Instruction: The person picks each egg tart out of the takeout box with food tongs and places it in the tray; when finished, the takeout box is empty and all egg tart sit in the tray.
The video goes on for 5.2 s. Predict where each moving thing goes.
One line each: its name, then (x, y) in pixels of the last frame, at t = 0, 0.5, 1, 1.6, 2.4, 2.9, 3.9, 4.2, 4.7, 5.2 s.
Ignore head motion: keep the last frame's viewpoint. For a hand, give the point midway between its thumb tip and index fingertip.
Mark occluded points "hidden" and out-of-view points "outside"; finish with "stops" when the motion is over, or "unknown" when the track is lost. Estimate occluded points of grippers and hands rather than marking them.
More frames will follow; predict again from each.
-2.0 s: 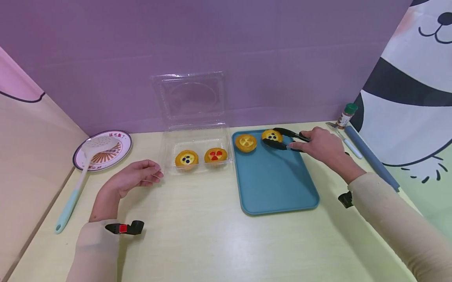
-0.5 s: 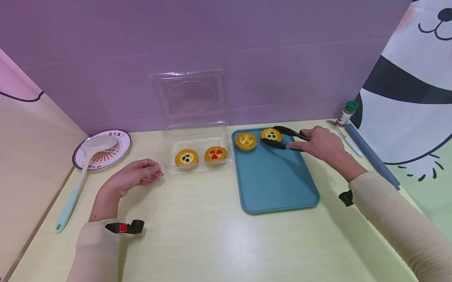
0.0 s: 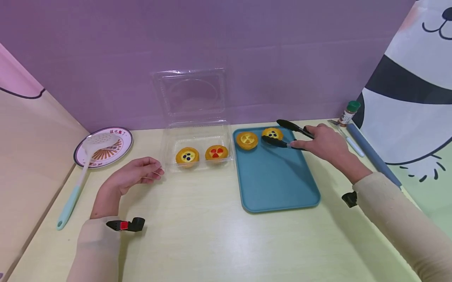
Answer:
black and steel food tongs: (299, 139) (287, 134) (258, 137) (230, 143) (220, 144) (220, 140) (211, 147) stops
right hand: (290, 136) (279, 131) (248, 135) (219, 143) (211, 142) (210, 138) (202, 144) stops

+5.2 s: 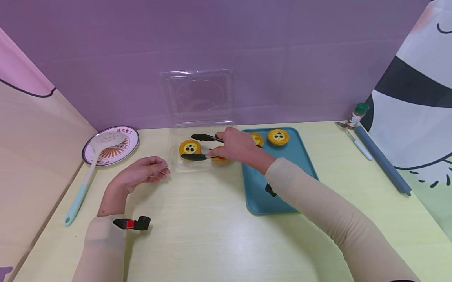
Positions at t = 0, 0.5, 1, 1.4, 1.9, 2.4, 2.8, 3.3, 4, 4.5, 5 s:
black and steel food tongs: (216, 148) (216, 149) (216, 149) (217, 147) (232, 145) (267, 150) (289, 161) (296, 167) (296, 170) stops
egg tart with blueberries: (190, 149) (191, 149) (190, 149) (189, 145) (201, 140) (230, 142) (250, 151) (259, 158) (261, 165) stops
right hand: (206, 145) (206, 147) (206, 146) (207, 144) (224, 141) (259, 147) (280, 157) (287, 164) (285, 167) stops

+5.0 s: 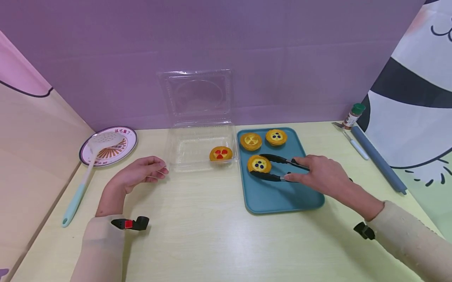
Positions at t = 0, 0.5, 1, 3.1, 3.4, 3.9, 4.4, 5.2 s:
black and steel food tongs: (292, 170) (292, 170) (294, 164) (238, 137) (238, 137) (240, 137) (238, 141) (237, 142)
egg tart with red fruit: (221, 154) (221, 154) (221, 154) (221, 154) (221, 154) (221, 154) (214, 145) (211, 142)
right hand: (282, 167) (282, 167) (285, 160) (224, 135) (225, 137) (227, 136) (226, 142) (225, 140)

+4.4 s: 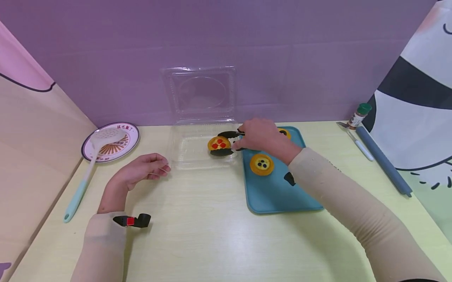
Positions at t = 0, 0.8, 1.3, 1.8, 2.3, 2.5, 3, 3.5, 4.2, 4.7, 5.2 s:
black and steel food tongs: (242, 140) (240, 140) (255, 138) (293, 146) (324, 160) (324, 161) (318, 163) (320, 164) (346, 156) (370, 168) (369, 179)
egg tart with red fruit: (219, 145) (215, 142) (225, 136) (257, 139) (290, 153) (290, 156) (287, 159) stops
right hand: (229, 140) (228, 138) (247, 142) (284, 143) (311, 156) (310, 159) (306, 161) (309, 161) (337, 153) (360, 171) (364, 172)

